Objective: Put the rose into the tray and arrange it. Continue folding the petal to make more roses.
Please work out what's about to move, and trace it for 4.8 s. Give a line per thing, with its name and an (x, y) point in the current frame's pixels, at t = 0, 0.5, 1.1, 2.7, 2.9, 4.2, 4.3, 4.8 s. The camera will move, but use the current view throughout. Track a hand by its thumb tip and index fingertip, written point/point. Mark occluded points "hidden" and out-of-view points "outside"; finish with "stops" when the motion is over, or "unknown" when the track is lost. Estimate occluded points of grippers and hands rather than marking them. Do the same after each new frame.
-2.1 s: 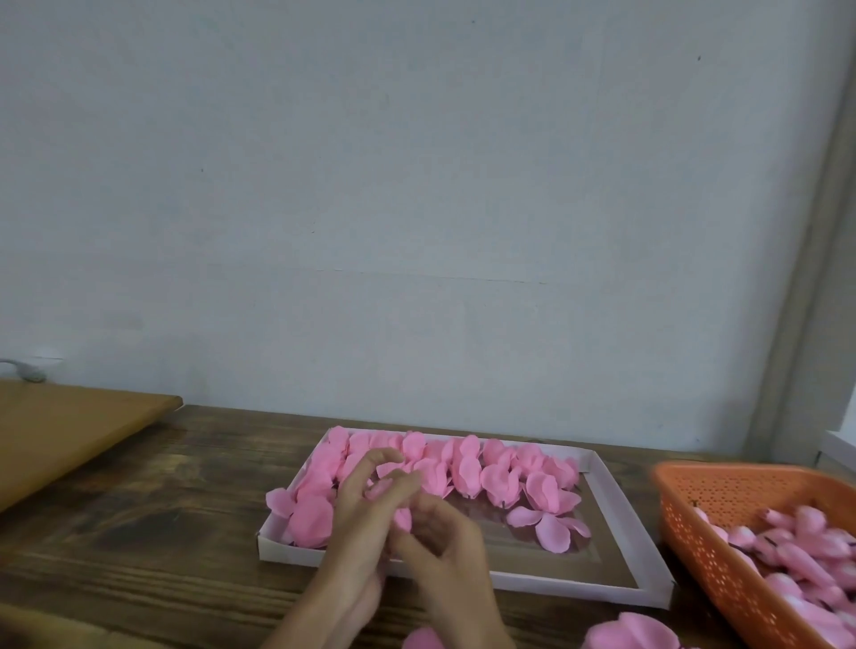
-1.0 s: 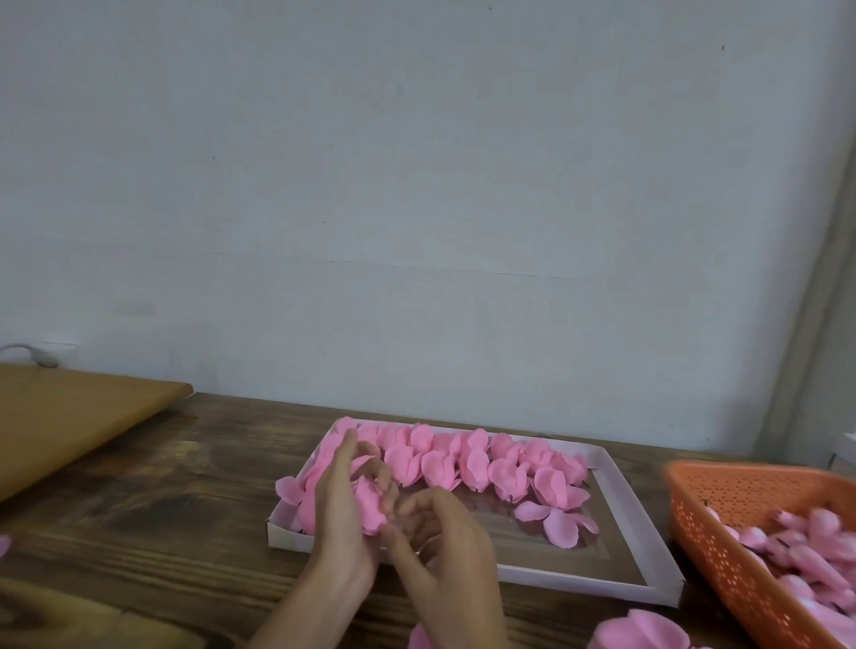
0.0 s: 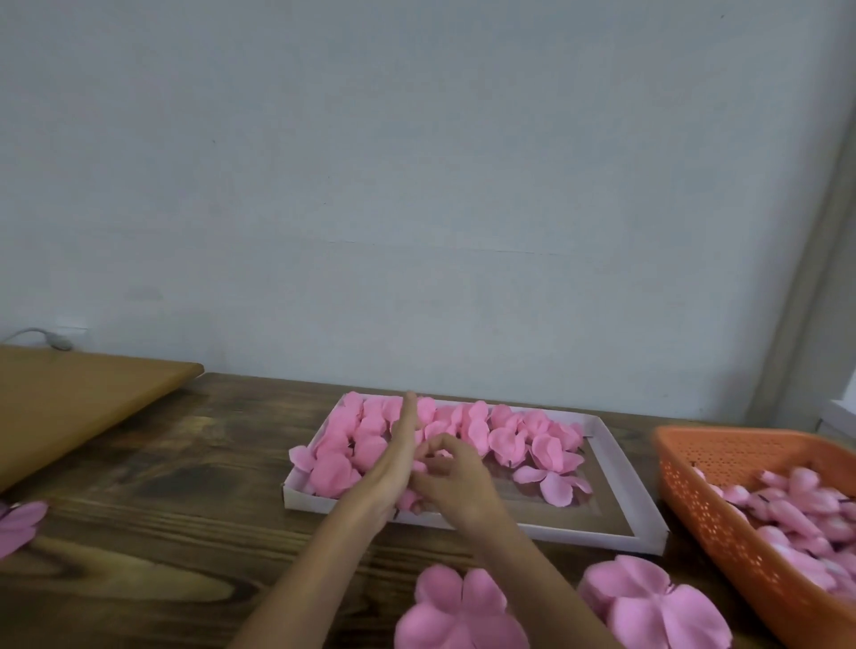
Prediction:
pink folded rose: (413, 484) (394, 480) (393, 487) stops
pink five-lobed petal sheet: (460, 614) (460, 614) hidden hidden (418, 422) (407, 446) (406, 445) (425, 437)
pink foam rosebud core: hidden hidden hidden hidden (483, 365) hidden hidden (451, 385)
left hand: (414, 398)/(430, 436) (434, 538)/(412, 506) unknown
right hand: (406, 474)/(415, 465) (388, 472)/(404, 465) unknown

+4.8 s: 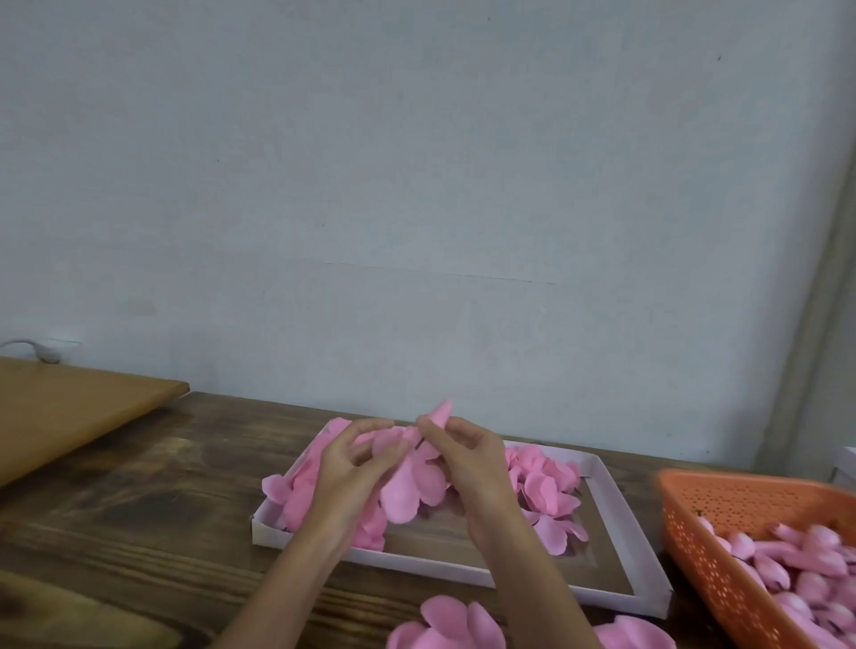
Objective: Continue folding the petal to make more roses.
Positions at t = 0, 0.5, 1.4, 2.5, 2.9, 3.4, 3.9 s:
pink five-lobed petal sheet: (408, 472) (415, 478) (396, 438) (407, 442) (412, 448) (417, 455) (412, 461)
pink foam rosebud core: (437, 416) (438, 413) (430, 431) (424, 433) (426, 425) (431, 423) (425, 436)
left hand: (408, 440)/(396, 426) (423, 470)/(418, 447) (397, 441)/(388, 420) (414, 443)/(403, 422) (414, 441)/(406, 411) (414, 441)/(424, 434) (411, 430)/(411, 425)
right hand: (416, 419)/(415, 427) (420, 418)/(420, 423) (419, 442)/(411, 427) (417, 438)/(407, 425) (413, 437)/(432, 417) (416, 437)/(426, 422) (408, 457)/(416, 435)

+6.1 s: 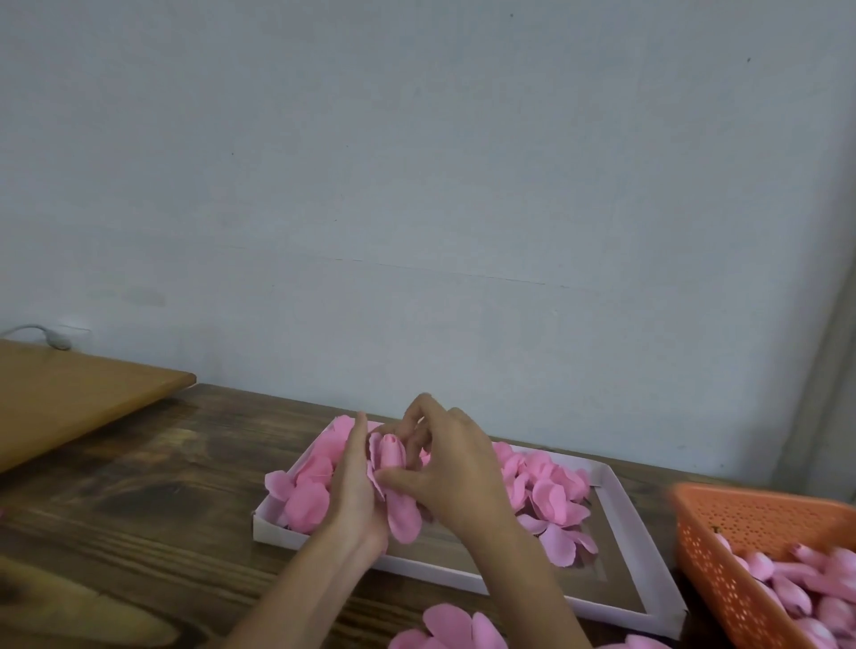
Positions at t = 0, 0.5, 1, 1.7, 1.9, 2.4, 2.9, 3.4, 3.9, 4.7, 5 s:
pink five-lobed petal sheet: (395, 490) (392, 501) (375, 481) (361, 480) (367, 478) (359, 467) (347, 462) (339, 448) (331, 443) (326, 449) (334, 446)
pink foam rosebud core: (391, 452) (373, 471) (357, 463) (355, 464) (355, 459) hidden hidden hidden (327, 433) stops
right hand: (376, 475)/(399, 443) (388, 524)/(378, 494) (384, 506)/(376, 492) (374, 497)/(362, 505) (371, 485)/(364, 474) (356, 470)/(351, 444) (355, 462)/(394, 444) (350, 458)/(363, 455) (335, 453)/(342, 454) (344, 480)/(333, 475) (347, 457)/(348, 455)

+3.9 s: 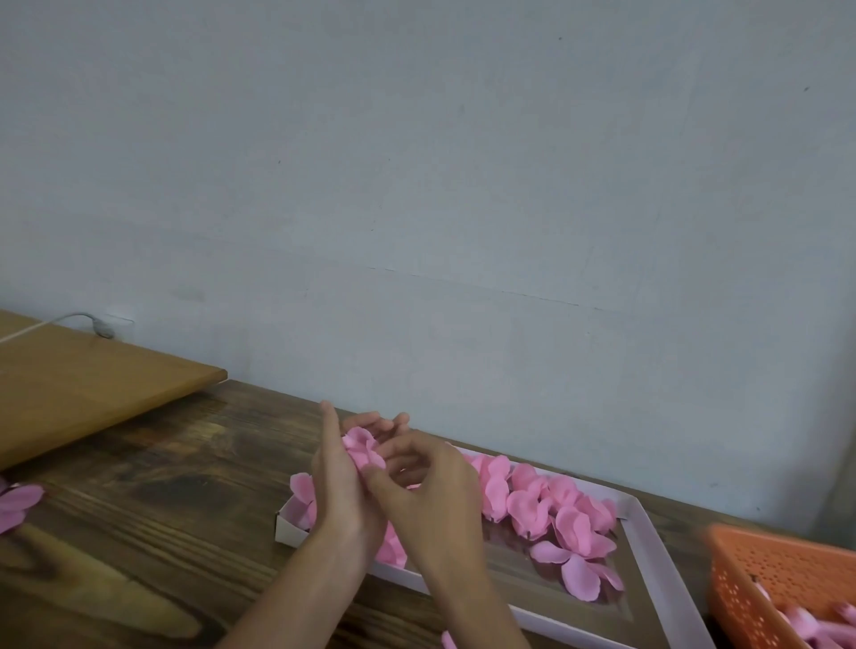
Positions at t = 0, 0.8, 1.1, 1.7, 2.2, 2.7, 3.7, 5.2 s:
pink five-lobed petal sheet: (361, 451) (355, 456) (364, 454) (373, 464) (407, 487) (408, 490) (425, 504) hidden
pink foam rosebud core: (357, 440) (360, 443) (361, 444) (370, 444) hidden hidden (433, 487) hidden
left hand: (327, 399)/(376, 424) (319, 406)/(371, 428) (333, 400)/(384, 433) (373, 394)/(391, 437) (413, 402)/(450, 440) (405, 403)/(445, 453) (462, 447)/(482, 478) (440, 423)/(450, 439)
right hand: (365, 461)/(372, 463) (372, 489)/(363, 483) (376, 467)/(377, 464) (406, 478)/(383, 459) (418, 494)/(398, 450) (415, 499)/(400, 460) (426, 520)/(418, 486) (401, 459)/(384, 449)

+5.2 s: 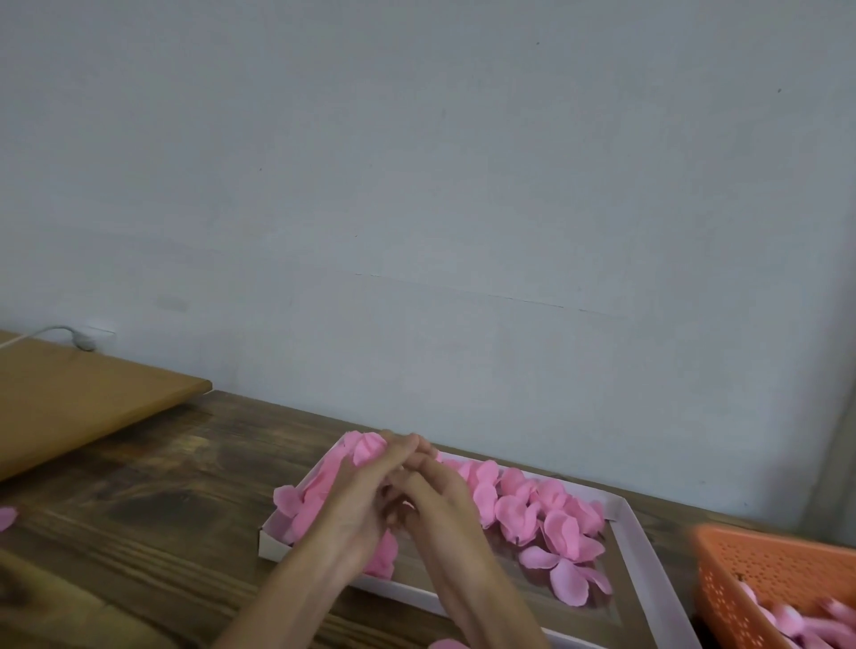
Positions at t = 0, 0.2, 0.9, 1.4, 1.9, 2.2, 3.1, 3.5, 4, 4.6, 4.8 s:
pink five-lobed petal sheet: hidden (379, 475) (374, 484) (352, 450) (376, 471) (372, 467) stops
pink foam rosebud core: hidden hidden hidden (351, 445) (364, 458) stops
pink five-lobed petal sheet: (447, 645) (447, 645) (447, 645) (447, 645) (447, 645) (447, 645) (446, 643) (435, 647) outside outside outside
left hand: (421, 433)/(434, 448) (425, 439)/(424, 465) (416, 431)/(401, 473) (413, 429)/(384, 471) (397, 523)/(410, 499) (396, 452)/(380, 484) (395, 455)/(378, 485) (397, 455)/(378, 487) (399, 457)/(369, 489) (395, 453)/(375, 484) (398, 453)/(380, 484)
right hand: (383, 471)/(366, 460) (386, 477)/(371, 472) (379, 452)/(361, 484) (366, 471)/(349, 489) (410, 469)/(369, 465) (435, 473)/(416, 475) (454, 630)/(438, 619) (442, 635)/(426, 628) (448, 611)/(417, 611) (435, 633)/(423, 625) (432, 629)/(419, 629)

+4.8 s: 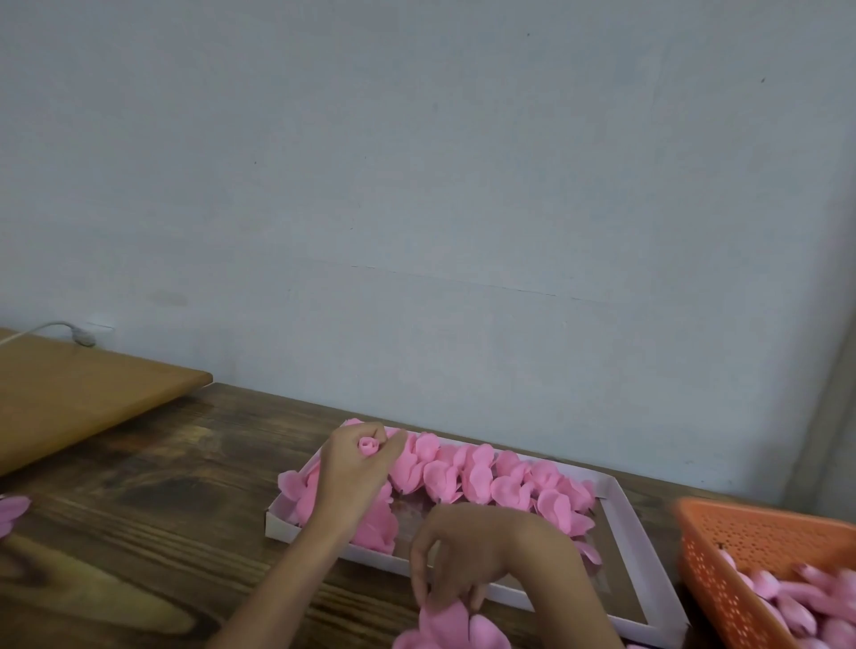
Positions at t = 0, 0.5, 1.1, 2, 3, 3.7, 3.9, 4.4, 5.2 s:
pink five-lobed petal sheet: (368, 446) (363, 441) (386, 462) (370, 456) (374, 461) (386, 468) (390, 471) (387, 464) (384, 453)
pink foam rosebud core: (368, 444) (363, 440) (385, 458) (368, 452) hidden hidden hidden hidden hidden
pink five-lobed petal sheet: (451, 630) (444, 617) (445, 495) (427, 477) (405, 487) (401, 483) (405, 482) (399, 495) (392, 484)
left hand: (396, 436)/(379, 465) (398, 431)/(373, 464) (440, 473)/(434, 471) (418, 465)/(415, 459) (357, 400)/(390, 441) (380, 407)/(412, 416) (387, 408)/(420, 419) (400, 422)/(426, 455) (363, 398)/(402, 414)
right hand: (431, 596)/(419, 597) (435, 564)/(416, 558) (467, 447)/(464, 440) (426, 474)/(424, 477) (401, 479)/(410, 506) (400, 467)/(403, 490) (407, 453)/(408, 475) (403, 448)/(395, 483) (380, 462)/(374, 444)

